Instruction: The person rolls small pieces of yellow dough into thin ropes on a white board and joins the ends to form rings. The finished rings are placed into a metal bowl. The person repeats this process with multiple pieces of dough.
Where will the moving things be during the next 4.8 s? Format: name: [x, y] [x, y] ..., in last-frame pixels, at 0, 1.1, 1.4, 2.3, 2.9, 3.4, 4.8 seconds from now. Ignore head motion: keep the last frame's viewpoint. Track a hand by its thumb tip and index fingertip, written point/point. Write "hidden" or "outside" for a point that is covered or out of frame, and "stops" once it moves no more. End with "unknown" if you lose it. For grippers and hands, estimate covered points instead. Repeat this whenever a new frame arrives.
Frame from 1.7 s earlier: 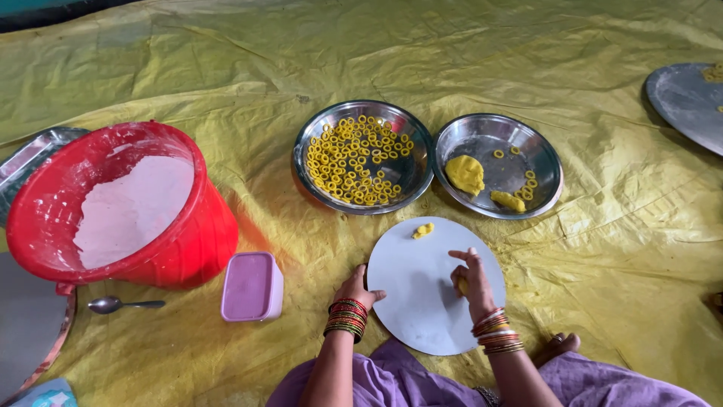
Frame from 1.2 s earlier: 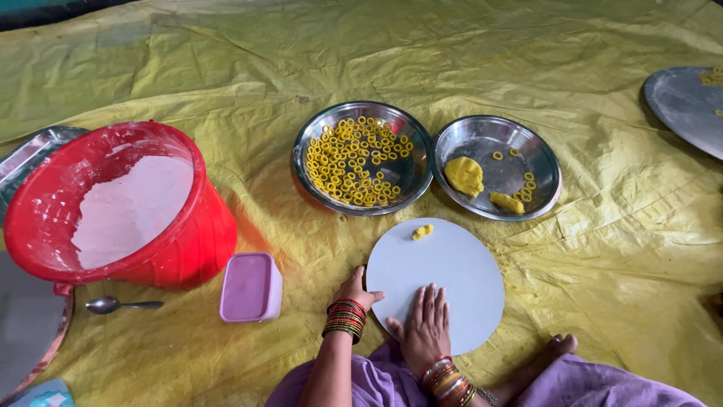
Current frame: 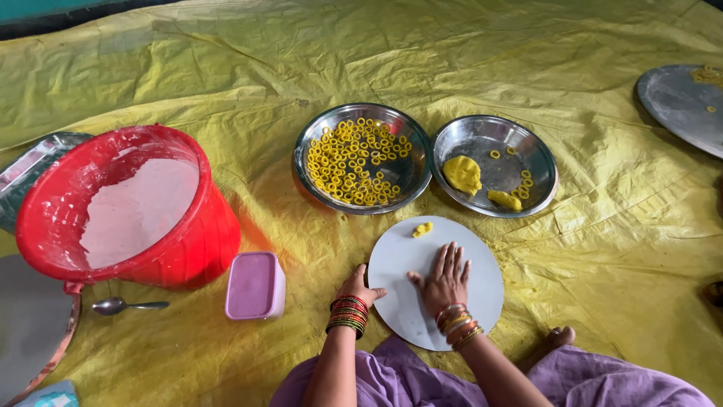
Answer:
small piece of yellow dough: hidden [444, 279] [433, 289] [444, 253] [434, 284] [440, 279] hidden
right hand: [409, 269]/[446, 243] [456, 287]/[445, 278] [414, 314]/[439, 283] [420, 265]/[454, 241] [438, 290]/[435, 279] [433, 288]/[448, 263] [388, 285]/[414, 256]

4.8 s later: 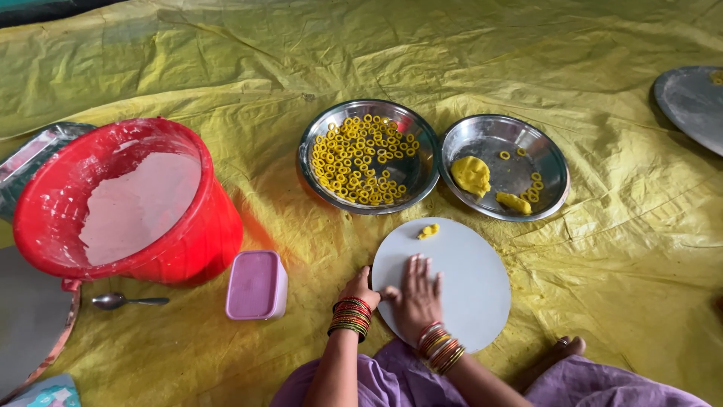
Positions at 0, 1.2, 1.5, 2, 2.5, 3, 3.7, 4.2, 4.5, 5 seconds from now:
small piece of yellow dough: hidden hidden [449, 273] [448, 269] [446, 265] [445, 261] [439, 293] [439, 293] hidden hidden
right hand: [389, 286]/[417, 256] [390, 285]/[416, 256] [452, 253]/[478, 234] [408, 290]/[443, 266] [403, 277]/[439, 256] [432, 290]/[432, 270] [456, 290]/[458, 286] [442, 251]/[441, 274] [429, 297]/[434, 268] [402, 286]/[434, 257]

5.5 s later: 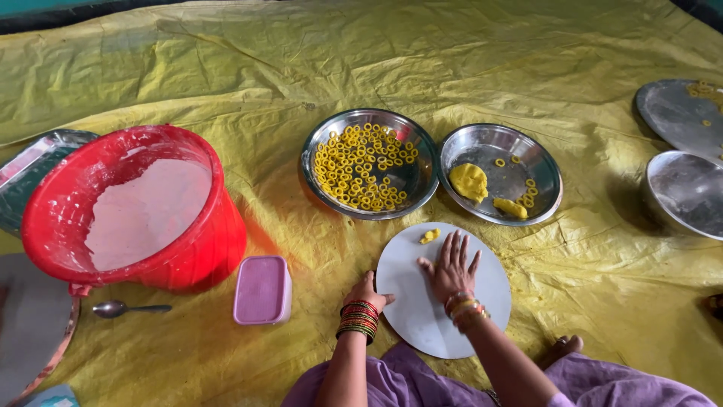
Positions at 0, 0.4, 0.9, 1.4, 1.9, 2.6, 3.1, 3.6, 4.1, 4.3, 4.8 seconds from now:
small piece of yellow dough: hidden hidden [440, 293] [440, 304] [436, 293] [438, 283] [438, 284] [437, 286] [447, 279] [433, 291] [441, 289]
right hand: [420, 259]/[451, 233] [405, 309]/[429, 273] [396, 315]/[421, 276] [398, 338]/[419, 296] [390, 322]/[412, 281] [398, 307]/[428, 272] [401, 313]/[432, 278] [402, 317]/[430, 282] [427, 296]/[461, 269] [409, 328]/[436, 292] [418, 320]/[447, 284]

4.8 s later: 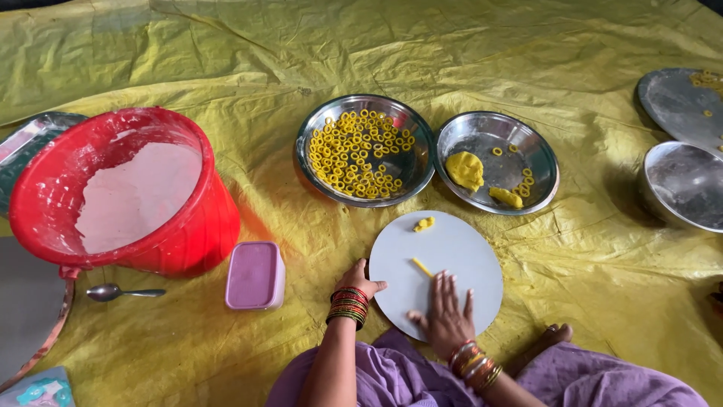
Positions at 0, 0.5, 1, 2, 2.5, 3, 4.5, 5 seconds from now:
right hand: [410, 309]/[440, 273] [417, 305]/[447, 272] [422, 300]/[454, 266] [383, 295]/[407, 261] [381, 286]/[410, 251] [391, 271]/[418, 240] [424, 263]/[446, 230] [454, 275]/[453, 271]

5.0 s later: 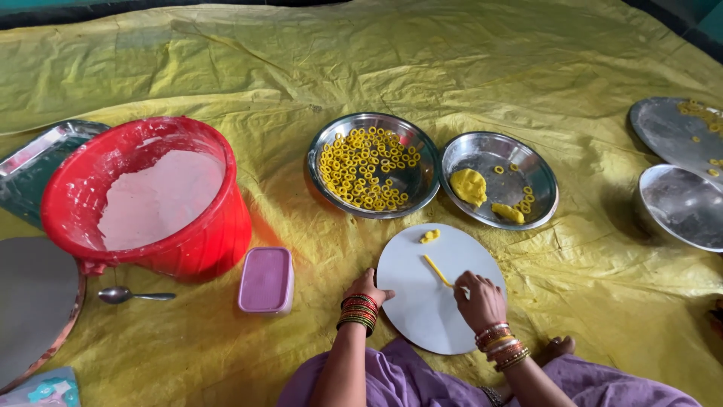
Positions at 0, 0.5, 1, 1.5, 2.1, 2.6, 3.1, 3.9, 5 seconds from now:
small piece of yellow dough: [446, 280] [444, 286] [448, 290] [451, 296] [448, 293] [447, 301] [445, 275] [451, 289] [451, 267]
right hand: [459, 288]/[458, 284] [465, 282]/[463, 276] [405, 325]/[423, 282] [405, 336]/[427, 295] [404, 328]/[420, 286] [405, 340]/[429, 298] [419, 281]/[442, 251] [426, 321]/[454, 283] [430, 273]/[458, 245]

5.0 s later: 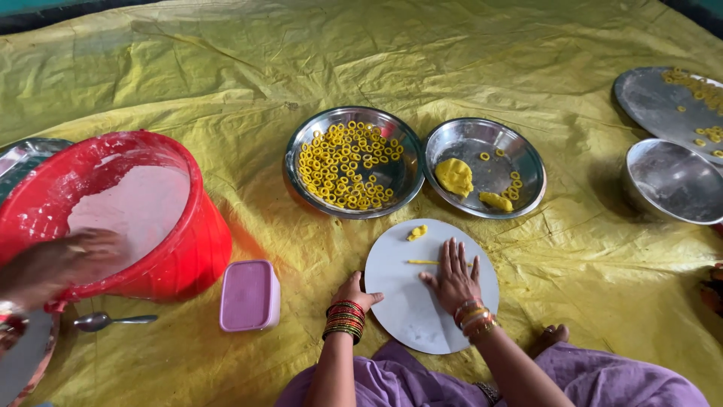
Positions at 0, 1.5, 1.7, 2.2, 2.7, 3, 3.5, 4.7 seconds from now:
small piece of yellow dough: [441, 263] [443, 296] [444, 286] [442, 286] [440, 271] [443, 294] [443, 281] [447, 282]
right hand: [419, 272]/[446, 240] [390, 336]/[412, 290] [395, 314]/[413, 275] [426, 318]/[450, 279] [398, 288]/[422, 251] [408, 339]/[428, 295] [412, 307]/[437, 269] [434, 301]/[462, 269]

